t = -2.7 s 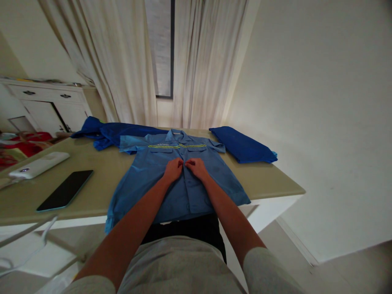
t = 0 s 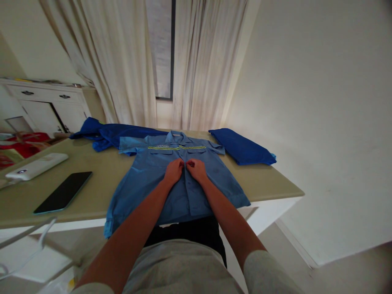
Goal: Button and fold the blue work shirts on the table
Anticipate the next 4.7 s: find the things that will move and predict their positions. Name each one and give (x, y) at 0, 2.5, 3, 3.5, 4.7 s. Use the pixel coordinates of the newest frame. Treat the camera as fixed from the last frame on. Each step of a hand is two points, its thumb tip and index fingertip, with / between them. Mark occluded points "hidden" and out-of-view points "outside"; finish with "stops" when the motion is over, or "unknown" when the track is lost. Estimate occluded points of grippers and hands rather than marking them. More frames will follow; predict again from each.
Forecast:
right hand: (187, 166)/(185, 165) (189, 164)/(186, 165) (189, 164)/(186, 166) (193, 154)/(191, 154) (195, 179)/(189, 178)

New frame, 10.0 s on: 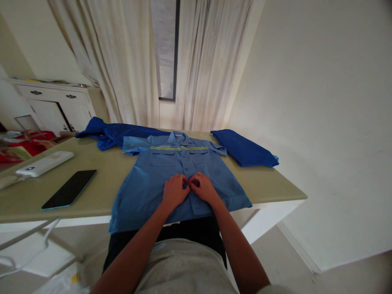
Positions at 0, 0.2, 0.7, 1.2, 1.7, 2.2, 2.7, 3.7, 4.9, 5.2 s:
light blue work shirt with yellow stripe: (182, 173) (182, 173) (182, 173) (182, 174) (181, 174) (182, 174) (182, 182) (177, 178) (180, 180) (181, 181)
left hand: (187, 185)/(186, 182) (187, 185)/(186, 182) (186, 182)/(185, 181) (183, 182)/(186, 183) (187, 214)/(192, 206) (192, 214)/(193, 210) (186, 237)/(191, 219) (140, 145)/(138, 138) (151, 146)/(154, 147) (143, 144)/(142, 144)
right hand: (190, 184)/(189, 184) (191, 184)/(189, 184) (189, 178)/(188, 180) (190, 206)/(191, 194) (201, 205)/(196, 197) (200, 209)/(194, 207) (192, 227)/(191, 227) (190, 144)/(191, 138) (214, 149)/(211, 149) (206, 149)/(205, 148)

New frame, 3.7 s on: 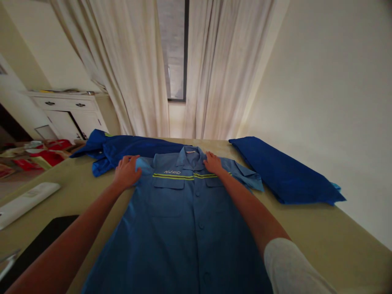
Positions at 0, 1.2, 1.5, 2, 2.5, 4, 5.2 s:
light blue work shirt with yellow stripe: (187, 212) (192, 218) (193, 221) (190, 220) (192, 222) (190, 225) (192, 218)
left hand: (140, 167)/(139, 157) (154, 168)/(159, 167) (145, 164)/(144, 164) (128, 171)/(126, 169) (149, 194)/(157, 179) (174, 176)/(172, 166) (234, 182)/(232, 173)
right hand: (203, 161)/(205, 152) (236, 170)/(232, 168) (226, 170)/(224, 169) (167, 180)/(165, 173) (178, 160)/(173, 175) (186, 159)/(185, 155) (252, 174)/(261, 166)

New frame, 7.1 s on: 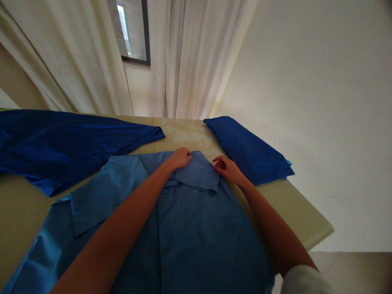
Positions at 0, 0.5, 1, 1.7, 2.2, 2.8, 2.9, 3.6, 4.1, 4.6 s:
light blue work shirt with yellow stripe: (160, 219) (162, 218) (162, 219) (156, 236) (156, 241) (154, 241) (156, 242) (154, 246) (153, 273) outside
left hand: (191, 157)/(191, 159) (195, 155)/(196, 151) (198, 161)/(195, 152) (110, 211)/(113, 191) (52, 228)/(66, 202) (54, 214)/(84, 189) (77, 212)/(102, 192) (45, 249)/(83, 212) outside unknown
right hand: (215, 168)/(213, 163) (211, 167)/(212, 163) (199, 174)/(199, 159) (196, 185)/(196, 174) (219, 201)/(215, 187) (226, 210)/(221, 198) (225, 209)/(221, 198) (230, 213)/(225, 201) outside/(272, 274) outside

